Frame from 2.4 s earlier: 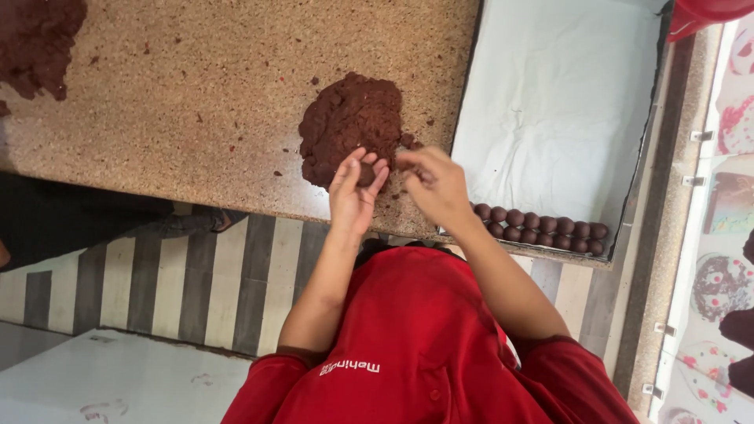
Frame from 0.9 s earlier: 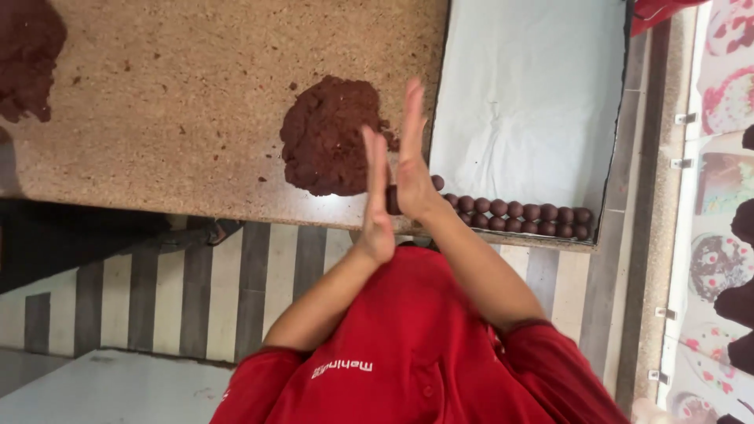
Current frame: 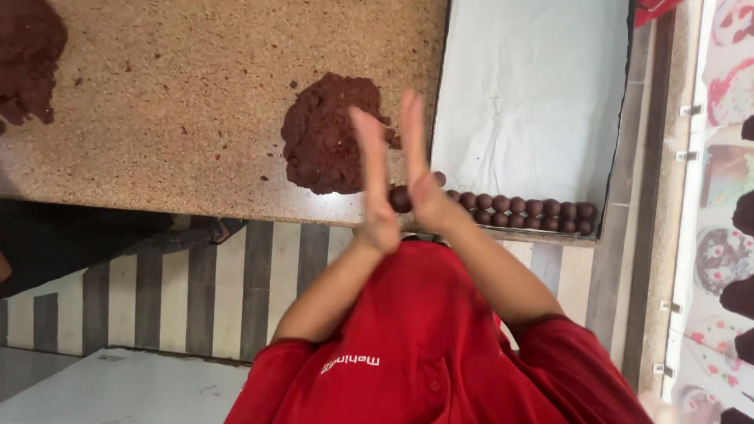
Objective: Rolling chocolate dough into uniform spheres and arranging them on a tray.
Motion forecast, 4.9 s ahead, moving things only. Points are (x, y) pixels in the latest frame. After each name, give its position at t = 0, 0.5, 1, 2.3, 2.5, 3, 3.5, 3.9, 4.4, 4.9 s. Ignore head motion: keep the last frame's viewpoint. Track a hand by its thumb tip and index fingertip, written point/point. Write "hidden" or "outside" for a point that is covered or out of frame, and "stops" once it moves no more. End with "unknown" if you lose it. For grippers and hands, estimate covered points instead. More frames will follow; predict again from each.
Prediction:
chocolate dough ball: (401, 199) (413, 203) (413, 197) (439, 181) stops
chocolate dough ball: hidden hidden hidden hidden hidden hidden (376, 156) (341, 155) (347, 164) (354, 177)
left hand: (374, 203)/(364, 119) (395, 213)/(385, 133) (392, 192)/(386, 98) (397, 201)/(398, 181) (343, 214)/(342, 199) (321, 171)/(321, 157) (389, 147)/(385, 129) (315, 133)/(344, 146) (277, 139)/(324, 99) (289, 176)/(309, 104)
right hand: (435, 188)/(423, 111) (459, 181)/(440, 93) (472, 183)/(441, 105) (408, 155)/(406, 133) (385, 151)/(386, 118) (369, 189)/(368, 176) (386, 167)/(373, 153) (393, 162)/(386, 148) (310, 218)/(304, 140) (331, 169)/(376, 98)

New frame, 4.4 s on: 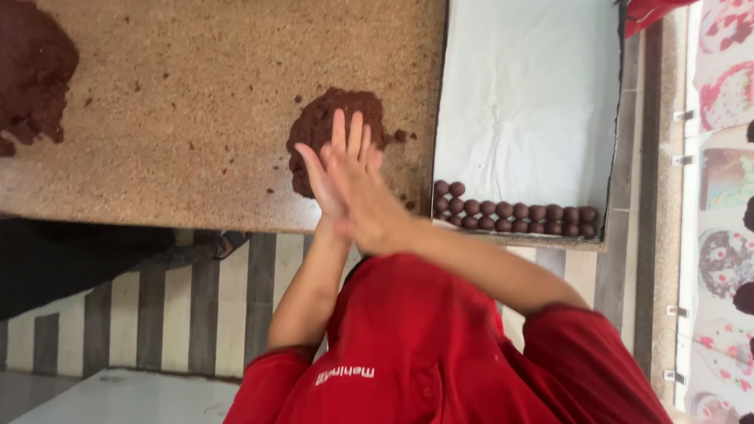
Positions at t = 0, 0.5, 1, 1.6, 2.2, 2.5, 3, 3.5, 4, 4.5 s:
chocolate dough ball: (367, 176) (378, 186) (394, 200) (410, 207) (412, 213) (418, 214) (445, 219) (436, 217) (419, 213) (444, 212)
left hand: (303, 151)/(347, 114) (318, 184)/(336, 117) (362, 203)/(369, 133) (379, 221)/(380, 134) (375, 212)/(361, 124) (376, 219)/(363, 127) (411, 232)/(402, 137) (405, 223)/(387, 136) (380, 209)/(357, 115) (409, 220)/(391, 133)
right hand: (337, 225)/(333, 150) (359, 178)/(402, 111) (407, 175)/(431, 89) (423, 201)/(442, 97) (424, 208)/(434, 122) (432, 221)/(432, 132) (483, 195)/(470, 101) (484, 240)/(470, 134) (450, 231)/(429, 145) (476, 188)/(464, 101)

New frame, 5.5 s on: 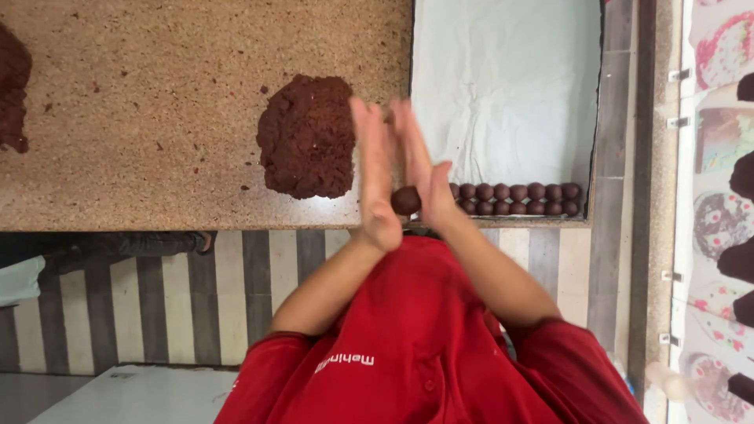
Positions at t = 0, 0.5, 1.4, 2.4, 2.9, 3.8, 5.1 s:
chocolate dough ball: (405, 200) (469, 184) (440, 179) stops
chocolate dough ball: hidden hidden hidden (361, 176) (333, 174) hidden (350, 208)
left hand: (378, 208)/(370, 113) (425, 170)/(419, 136) (327, 208)/(322, 192) (377, 161)/(375, 166) (306, 150)/(326, 164) (270, 171)/(274, 117) (301, 221)/(297, 122)
right hand: (452, 164)/(407, 101) (457, 189)/(454, 180) (356, 190)/(357, 154) (372, 174)/(365, 170) (356, 179)/(354, 173) (310, 154)/(341, 75) (365, 205)/(385, 106)

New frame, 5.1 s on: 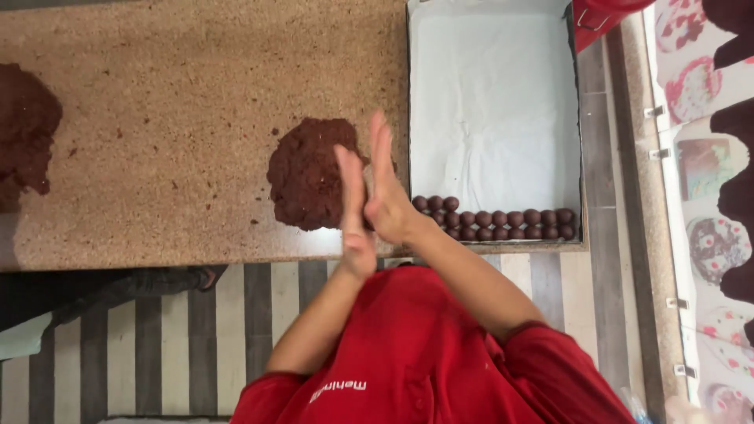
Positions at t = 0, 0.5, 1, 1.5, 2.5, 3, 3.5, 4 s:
chocolate dough ball: (369, 219) (383, 222) (361, 227) (363, 225) (396, 220) (390, 219) (452, 215) (459, 196)
left hand: (325, 229)/(320, 143) (329, 214)/(336, 147) (342, 224)/(325, 143) (350, 225)/(338, 144) (385, 234)/(381, 153) (367, 212)/(356, 131) (413, 180)/(411, 143) (433, 220)/(448, 189)
right hand: (383, 215)/(399, 128) (390, 251)/(404, 145) (394, 239)/(382, 158) (407, 226)/(397, 145) (454, 211)/(430, 124) (430, 228)/(402, 153) (464, 207)/(443, 202) (453, 199)/(455, 191)

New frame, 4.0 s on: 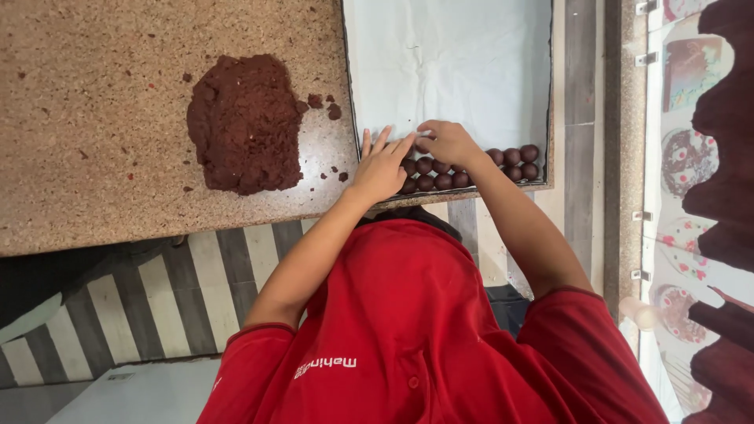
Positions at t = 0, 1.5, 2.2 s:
chocolate dough ball: hidden (319, 135) (287, 154)
left hand: (398, 170)/(412, 133) (327, 128)/(321, 108) (264, 128)/(278, 141)
right hand: (420, 142)/(422, 131) (329, 130)/(321, 125) (298, 154)/(296, 150)

